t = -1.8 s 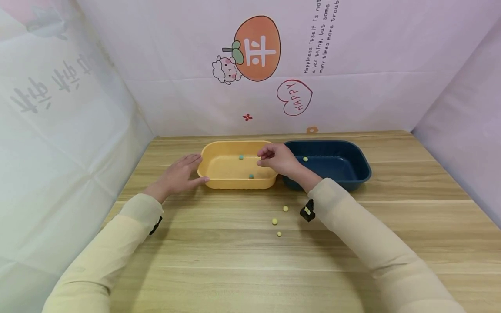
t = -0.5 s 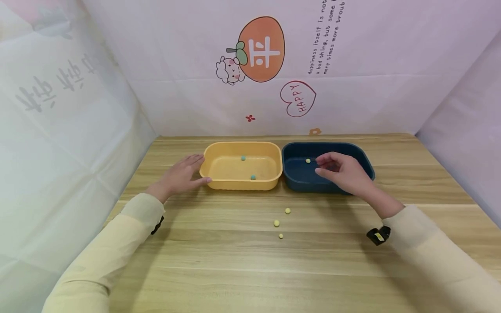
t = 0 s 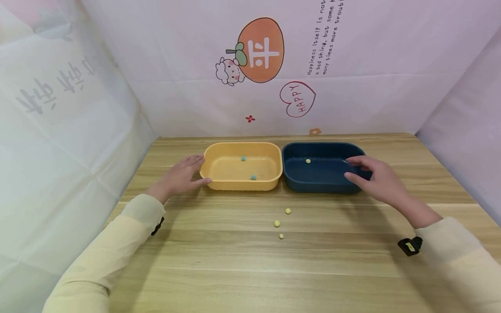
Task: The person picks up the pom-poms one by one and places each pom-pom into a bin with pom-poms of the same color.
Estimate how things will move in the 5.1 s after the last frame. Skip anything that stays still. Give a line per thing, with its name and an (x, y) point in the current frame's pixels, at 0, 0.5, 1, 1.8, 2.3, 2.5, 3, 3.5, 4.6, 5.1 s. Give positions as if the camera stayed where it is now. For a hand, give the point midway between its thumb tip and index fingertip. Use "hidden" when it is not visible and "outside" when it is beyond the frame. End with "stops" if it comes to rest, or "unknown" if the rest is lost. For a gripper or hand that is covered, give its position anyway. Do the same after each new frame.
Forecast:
right hand: (351, 168) (370, 170) (372, 173) (371, 175) unknown

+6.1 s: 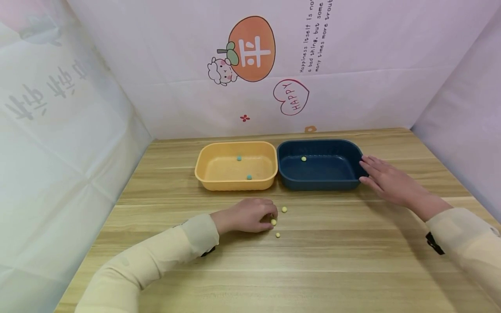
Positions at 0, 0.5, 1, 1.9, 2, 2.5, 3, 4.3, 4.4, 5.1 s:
yellow pom-pom: (273, 222) (274, 222) (275, 221) (285, 201) (287, 198) (294, 176) (301, 162) (307, 163) (306, 172) hidden
left hand: (279, 223) (279, 224) (280, 223) (291, 204) (292, 201) (300, 179) (307, 165) (313, 166) stops

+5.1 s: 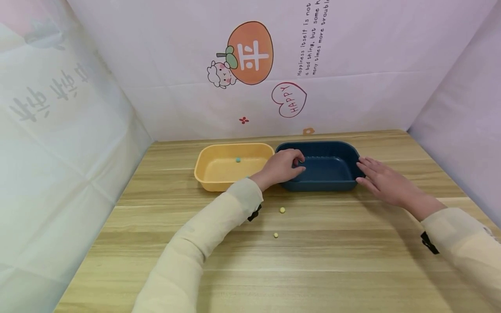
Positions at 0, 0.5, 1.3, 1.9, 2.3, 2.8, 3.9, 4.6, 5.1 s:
small yellow pom-pom: (276, 235) (276, 235) (276, 235) (276, 235) (276, 235) (276, 235) (277, 235) (280, 230) (284, 220)
left hand: (309, 166) (303, 176) (287, 197) (283, 218) (283, 228) (283, 235) (283, 238) (285, 233) (291, 222)

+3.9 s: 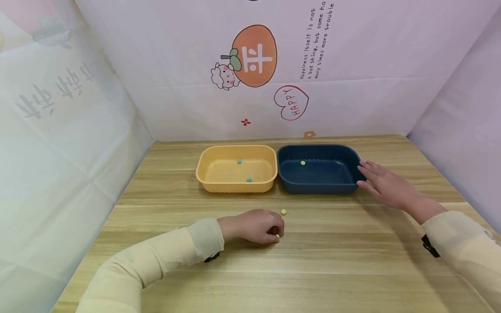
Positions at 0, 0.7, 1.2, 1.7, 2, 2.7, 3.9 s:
small yellow pom-pom: (278, 237) (281, 232) (286, 221) (289, 205) (292, 195) (301, 172) (307, 160)
left hand: (284, 239) (287, 235) (292, 224) (296, 207) (299, 198) (308, 175) (314, 162)

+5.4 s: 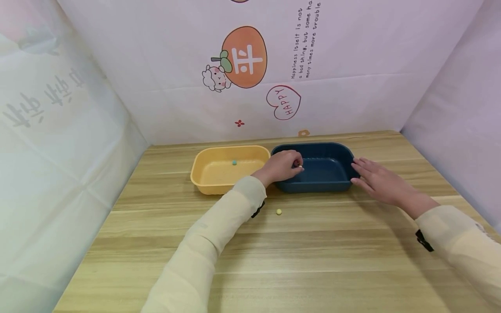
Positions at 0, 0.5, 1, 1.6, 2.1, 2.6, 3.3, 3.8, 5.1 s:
left hand: (307, 169) (308, 169) (308, 169) (303, 167) (295, 169) (288, 177) (282, 191) (283, 200) (286, 210)

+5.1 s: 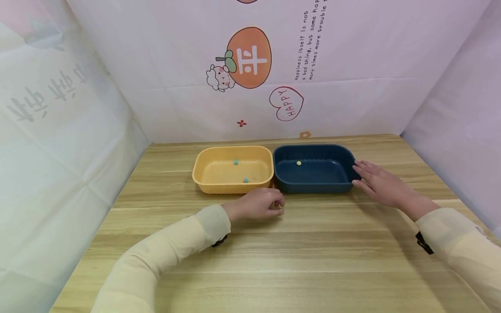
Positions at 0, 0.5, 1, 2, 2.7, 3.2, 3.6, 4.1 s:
yellow pom-pom: (280, 212) (280, 212) (280, 212) (284, 209) (288, 198) (290, 189) (290, 182) (293, 171)
left hand: (288, 210) (288, 212) (287, 214) (290, 212) (294, 202) (296, 193) (297, 185) (300, 175)

